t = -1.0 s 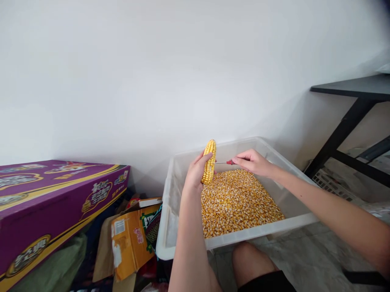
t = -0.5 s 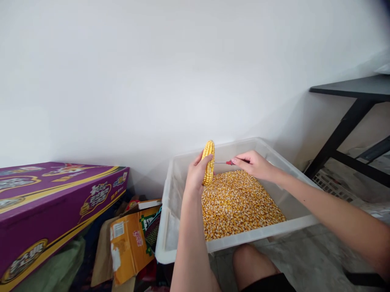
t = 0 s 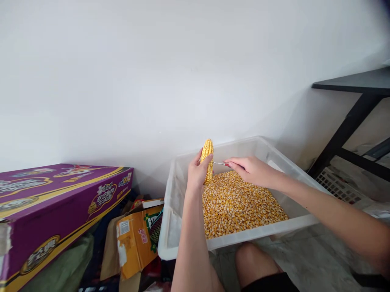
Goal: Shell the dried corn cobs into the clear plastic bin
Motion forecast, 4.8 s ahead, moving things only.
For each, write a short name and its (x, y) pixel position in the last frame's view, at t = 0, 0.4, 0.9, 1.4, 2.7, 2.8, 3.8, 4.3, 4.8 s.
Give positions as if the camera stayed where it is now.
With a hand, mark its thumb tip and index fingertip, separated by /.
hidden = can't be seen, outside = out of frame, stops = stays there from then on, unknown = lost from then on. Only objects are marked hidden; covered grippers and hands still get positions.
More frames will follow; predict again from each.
yellow dried corn cob: (207, 161) (212, 162) (214, 162) (214, 161) hidden hidden (219, 162) (220, 162) (223, 161)
red-handled metal pick tool: (226, 164) (228, 167) (230, 166) (225, 166) (229, 172) (230, 172) (232, 168) (231, 172) (230, 173)
left hand: (214, 155)/(205, 148) (217, 156)/(213, 150) stops
right hand: (231, 165)/(223, 166) (232, 169)/(218, 162) (233, 170)/(219, 163) (236, 173)/(219, 166) (237, 177)/(231, 179) (234, 177)/(230, 181) (234, 168)/(229, 175) (233, 175)/(231, 180) (236, 179)/(232, 183)

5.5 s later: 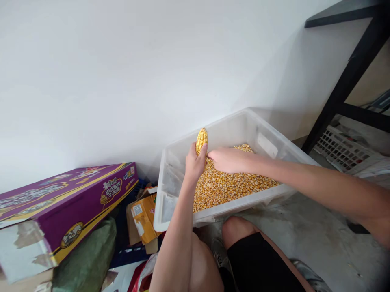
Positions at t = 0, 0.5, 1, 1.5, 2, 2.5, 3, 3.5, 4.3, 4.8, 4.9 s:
yellow dried corn cob: (202, 147) (201, 146) (202, 153) (199, 156) (199, 153) (199, 149) (199, 153) (199, 153) (201, 155) (202, 161) (202, 161)
red-handled metal pick tool: hidden hidden (210, 156) (212, 159) (209, 159) (208, 159) (208, 158) (208, 159) (211, 163) (221, 161) (221, 157)
left hand: (206, 144)/(205, 147) (207, 145)/(204, 147) (203, 143)/(206, 151) (200, 145)/(204, 149) (203, 144)/(203, 149) (203, 145)/(201, 149) (197, 142)/(206, 149) (201, 143)/(203, 146) (201, 144)/(209, 151) (200, 149)/(206, 155) (203, 148)/(206, 154)
right hand: (216, 163)/(213, 166) (216, 162)/(214, 167) (207, 157)/(209, 164) (210, 158)/(211, 164) (209, 162)/(207, 166) (212, 164)/(209, 165) (205, 156)/(208, 163) (208, 160)/(209, 166) (207, 160)/(211, 166) (209, 160)/(212, 164) (211, 153)/(213, 157)

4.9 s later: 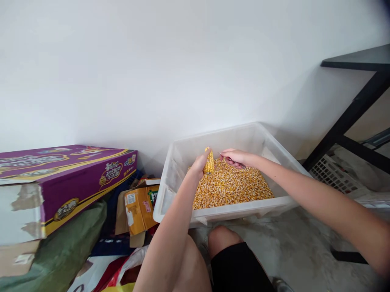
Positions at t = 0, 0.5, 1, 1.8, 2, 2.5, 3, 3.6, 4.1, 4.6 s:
yellow dried corn cob: (209, 161) (221, 159) (226, 149) (226, 148) (226, 149) (216, 150) (216, 155) (223, 163) (222, 155) (227, 162)
red-handled metal pick tool: (229, 161) (230, 166) (235, 157) (239, 152) (240, 151) (242, 148) (226, 162) (232, 163) hidden hidden
left hand: (213, 149)/(214, 156) (231, 166)/(227, 155) (228, 154)/(226, 152) (230, 155)/(225, 156) (228, 156)/(227, 154) (217, 148)/(218, 151) (221, 160)/(214, 157) (216, 157)/(220, 167) (226, 165)/(220, 165) (227, 163)/(229, 159)
right hand: (220, 155)/(221, 160) (216, 153)/(219, 159) (224, 140)/(228, 144) (223, 139)/(227, 142) (222, 141)/(226, 144) (231, 135)/(229, 139) (215, 148)/(217, 152) (218, 147)/(222, 150) (219, 148)/(227, 146) (224, 150)/(230, 151)

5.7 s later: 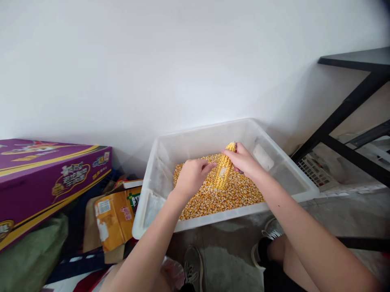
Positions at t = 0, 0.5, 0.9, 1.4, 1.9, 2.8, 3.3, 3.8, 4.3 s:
yellow dried corn cob: hidden (223, 166) (224, 160) (224, 156) (225, 153) (219, 154) (216, 155) (219, 157) (213, 157)
red-handled metal pick tool: hidden hidden hidden hidden (239, 135) hidden hidden (228, 168) (229, 162)
left hand: (216, 164)/(210, 175) (222, 171)/(222, 169) (225, 176)/(221, 163) (219, 171)/(218, 175) (214, 169)/(215, 174) (218, 161)/(218, 164) (218, 161)/(214, 169) (219, 162)/(220, 164) (209, 155)/(213, 157)

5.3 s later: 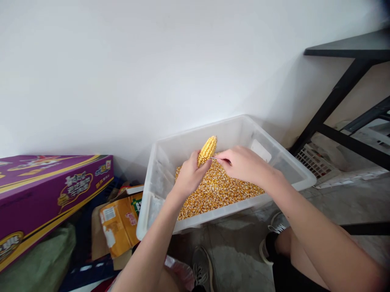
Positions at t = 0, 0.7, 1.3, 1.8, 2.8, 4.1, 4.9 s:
yellow dried corn cob: (205, 155) (210, 154) (212, 164) (218, 166) (215, 172) (211, 162) (215, 169)
red-handled metal pick tool: (223, 160) hidden hidden hidden hidden hidden (223, 173)
left hand: (211, 160)/(206, 153) (213, 163)/(208, 154) (215, 172)/(211, 167) (217, 177)/(214, 168) (219, 182)/(216, 171) (214, 172)/(213, 159) (216, 175)/(218, 164)
right hand: (223, 163)/(228, 171) (225, 169)/(223, 175) (227, 174)/(227, 177) (228, 180)/(225, 183) (231, 181)/(233, 185) (223, 173)/(223, 175) (224, 177)/(229, 181)

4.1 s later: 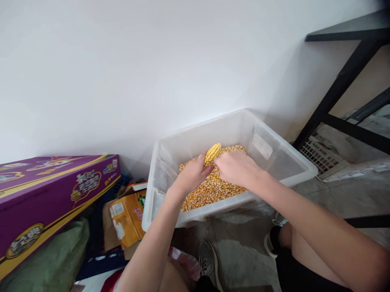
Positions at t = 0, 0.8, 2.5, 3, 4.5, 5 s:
yellow dried corn cob: (211, 157) (215, 163) (201, 154) (201, 149) (193, 155) (189, 156)
red-handled metal pick tool: hidden (223, 168) (219, 150) (208, 157) (208, 167) (208, 176)
left hand: (213, 166)/(212, 154) (215, 169)/(217, 159) (196, 148)/(203, 155) (196, 150)/(201, 156) (195, 143)/(201, 148) (185, 144)/(196, 147)
right hand: (223, 167)/(223, 169) (224, 171)/(229, 175) (212, 150)/(217, 157) (207, 159)/(209, 168) (190, 149)/(190, 153) (197, 154)/(196, 161)

